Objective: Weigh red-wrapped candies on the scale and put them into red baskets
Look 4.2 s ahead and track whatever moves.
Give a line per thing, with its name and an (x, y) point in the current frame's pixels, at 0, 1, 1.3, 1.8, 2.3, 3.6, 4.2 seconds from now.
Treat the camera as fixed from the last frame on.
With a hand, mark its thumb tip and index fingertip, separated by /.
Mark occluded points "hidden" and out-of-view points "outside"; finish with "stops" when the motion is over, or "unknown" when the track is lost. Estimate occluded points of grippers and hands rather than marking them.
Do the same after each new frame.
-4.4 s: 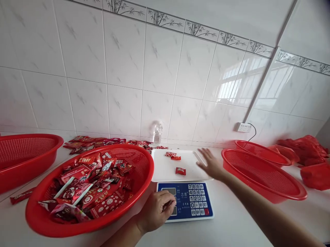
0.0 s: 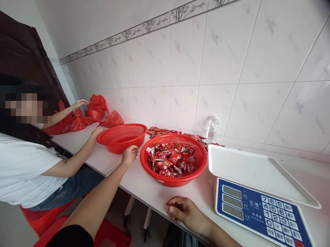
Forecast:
red pillow-shaped candy packet: hidden hidden hidden (231, 155) (236, 162) stops
pair of red candy packets: hidden hidden (221, 133) (266, 160) stops
left hand: (139, 149)/(139, 148) (186, 142)/(184, 142) (216, 134)/(212, 135) (244, 161)/(235, 148) (223, 137)/(222, 136) (194, 174)/(199, 165) (193, 151)/(193, 149)
right hand: (170, 207)/(166, 208) (189, 217)/(181, 213) (193, 214)/(183, 210) (194, 216)/(181, 207) (190, 217)/(182, 210) (190, 221)/(182, 212) (189, 222)/(182, 210)

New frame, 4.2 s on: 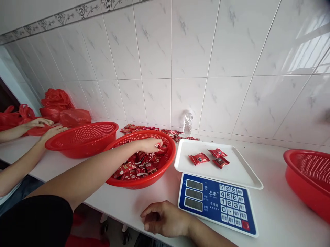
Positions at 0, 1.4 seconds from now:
red pillow-shaped candy packet: (199, 158) (204, 165)
left hand: (159, 152)/(160, 150) (227, 166)/(223, 157)

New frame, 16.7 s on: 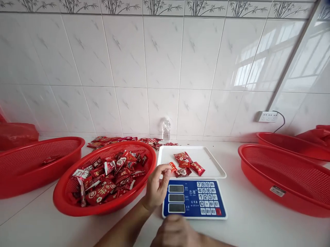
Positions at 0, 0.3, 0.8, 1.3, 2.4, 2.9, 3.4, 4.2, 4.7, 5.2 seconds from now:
orange-red candy packet: (172, 167) (167, 167) (167, 167) (167, 167) (164, 165) (187, 153) hidden hidden hidden hidden
handful of red candy packets: (189, 168) (184, 169) (183, 164) (248, 146) hidden hidden hidden hidden hidden hidden
left hand: (168, 174)/(171, 171) (165, 181)/(169, 177) (166, 179)/(170, 178) (166, 178)/(170, 177) (164, 179)/(165, 172) (163, 178)/(165, 171) (164, 177)/(166, 172) (172, 199)/(178, 187) unknown
right hand: outside (180, 169)/(181, 156) (180, 165)/(183, 162) (243, 146)/(248, 146) (165, 167)/(165, 160) (187, 153)/(192, 155) (260, 155)/(265, 162) (124, 195)/(121, 180) (121, 203)/(117, 191) (130, 159)/(132, 151)

